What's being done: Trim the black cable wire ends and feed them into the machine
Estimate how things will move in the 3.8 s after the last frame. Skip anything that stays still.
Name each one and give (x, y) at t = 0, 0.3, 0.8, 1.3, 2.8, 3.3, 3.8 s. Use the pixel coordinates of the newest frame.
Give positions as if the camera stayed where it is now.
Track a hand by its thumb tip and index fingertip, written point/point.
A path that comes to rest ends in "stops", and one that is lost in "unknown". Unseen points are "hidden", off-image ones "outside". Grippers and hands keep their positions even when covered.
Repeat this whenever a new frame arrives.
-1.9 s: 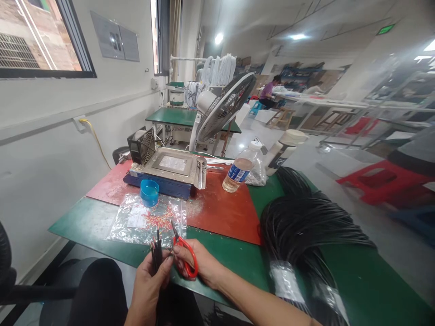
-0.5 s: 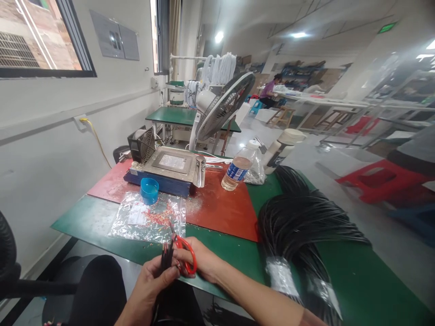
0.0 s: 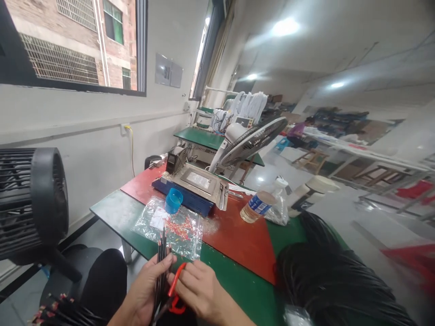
red-handled scissors: (173, 294) (162, 292) (172, 254) (168, 262) (189, 194) (187, 194) (214, 171)
bunch of black cables: (162, 258) (151, 255) (148, 251) (152, 249) (141, 218) stops
single black cable: hidden hidden hidden hidden (182, 233) (181, 232) (206, 221)
left hand: (174, 255)/(173, 258) (162, 255)/(161, 251) (162, 251)/(162, 245) (165, 251)/(164, 245) (148, 217)/(152, 219) stops
right hand: (178, 285)/(169, 278) (165, 283)/(160, 279) (166, 251)/(162, 248) (168, 260)/(163, 255) (185, 189)/(188, 197) (186, 191)/(188, 197) (208, 167)/(209, 173)

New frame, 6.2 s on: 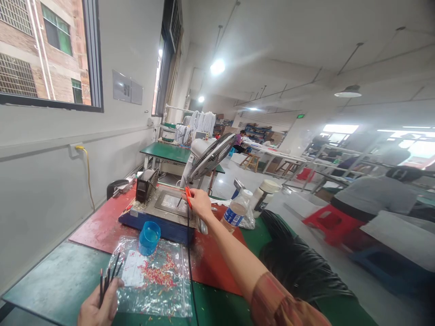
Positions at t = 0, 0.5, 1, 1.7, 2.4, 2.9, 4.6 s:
red-handled scissors: (188, 197) (189, 197) (189, 198) (186, 197) (169, 234) (189, 238) (256, 259)
bunch of black cables: hidden hidden (105, 284) (105, 285) (104, 288) (104, 288) (124, 318)
single black cable: (190, 258) (190, 258) (190, 259) (189, 260) (162, 288) (181, 293) hidden
right hand: (184, 194)/(186, 198) (184, 195)/(186, 198) (185, 196)/(186, 199) (185, 196)/(185, 200) (163, 229)/(166, 237) (176, 232)/(180, 239) (244, 250)/(241, 248)

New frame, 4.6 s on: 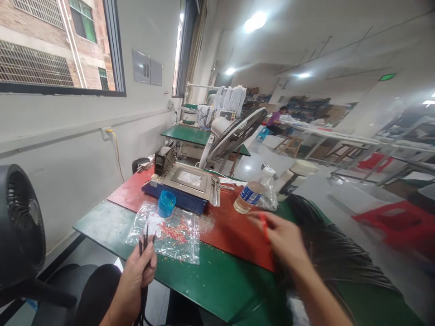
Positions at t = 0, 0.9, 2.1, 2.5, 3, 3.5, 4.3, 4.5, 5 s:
red-handled scissors: (264, 226) (194, 242) (194, 255) (201, 247) (199, 252) (197, 258) (198, 254) (197, 256) (196, 260)
bunch of black cables: (145, 246) (162, 252) (160, 244) (175, 249) (177, 254) (175, 254) (173, 255) (175, 256) (177, 257)
left hand: (154, 243)/(156, 242) (176, 247)/(173, 250) (176, 239)/(171, 241) (187, 250)/(184, 255) (191, 253)/(187, 257) (186, 252)/(186, 266) (184, 253)/(183, 269) (188, 255)/(185, 266) (191, 258)/(188, 265)
right hand: (251, 217)/(250, 217) (183, 244)/(187, 250) (184, 258)/(200, 265) (192, 239)/(194, 259) (188, 248)/(193, 264) (188, 244)/(189, 267) (188, 248)/(187, 265) (190, 243)/(188, 266) (185, 249)/(187, 266)

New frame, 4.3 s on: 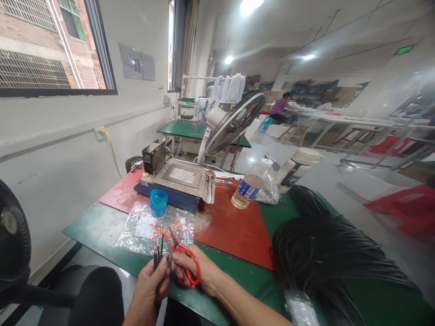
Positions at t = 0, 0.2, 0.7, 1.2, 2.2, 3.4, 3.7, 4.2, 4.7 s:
red-handled scissors: (184, 257) (184, 259) (183, 263) (183, 262) (181, 263) (182, 263) (181, 264) (181, 262) (165, 290)
bunch of black cables: (158, 259) (159, 260) (161, 262) (160, 260) (158, 261) (158, 261) (157, 261) (157, 263) (149, 262)
left hand: (168, 257)/(169, 273) (172, 259)/(171, 270) (174, 262)/(174, 270) (174, 260)/(173, 268) (170, 259)/(170, 270) (172, 259)/(172, 273) (168, 260)/(171, 274) (169, 262)/(170, 274) (158, 260)/(162, 260)
right hand: (173, 251)/(173, 269) (175, 246)/(175, 270) (171, 252)/(174, 270) (171, 250)/(174, 270) (173, 252)/(173, 275) (174, 249)/(171, 273) (172, 250)/(171, 274) (172, 254)/(174, 277) (166, 284)/(160, 280)

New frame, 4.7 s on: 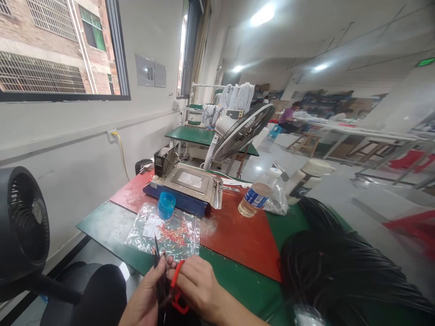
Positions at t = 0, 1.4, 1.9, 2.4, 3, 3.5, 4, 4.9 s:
red-handled scissors: (175, 288) (176, 203) (175, 211) (177, 216) (175, 199) (177, 194) (203, 169) (203, 173)
bunch of black cables: (158, 261) hidden (157, 247) (134, 244) (117, 229) (118, 226) stops
single black cable: hidden (165, 247) (170, 233) (152, 262) (170, 244) (174, 236) (199, 227) (195, 226)
right hand: (177, 281)/(170, 278) (171, 197)/(177, 206) (168, 206)/(172, 214) (174, 209)/(172, 211) (176, 197)/(178, 204) (177, 193)/(179, 199) (202, 169)/(202, 172) (203, 173)/(204, 176)

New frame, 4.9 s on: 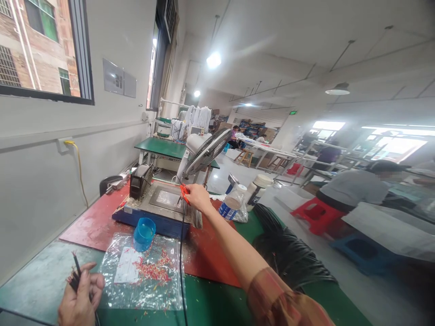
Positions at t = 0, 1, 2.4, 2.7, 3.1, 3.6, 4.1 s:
red-handled scissors: (184, 193) (184, 194) (185, 196) (168, 220) (157, 232) (175, 266) outside
bunch of black cables: (76, 281) (76, 280) (77, 279) (76, 282) (74, 284) (106, 294) (145, 312)
single black cable: (181, 256) (181, 257) (179, 262) (166, 279) (152, 288) (170, 309) (170, 322)
left hand: (88, 270)/(94, 265) (89, 268)/(95, 265) (87, 271)/(93, 266) (87, 271)/(93, 267) (88, 272)/(93, 268) (129, 282)/(135, 278) (169, 294)/(170, 301)
right hand: (184, 194)/(185, 197) (185, 195)/(184, 198) (182, 197)/(182, 200) (163, 219)/(166, 224) (159, 230)/(162, 237) (174, 258)/(176, 271) (187, 322)/(182, 325)

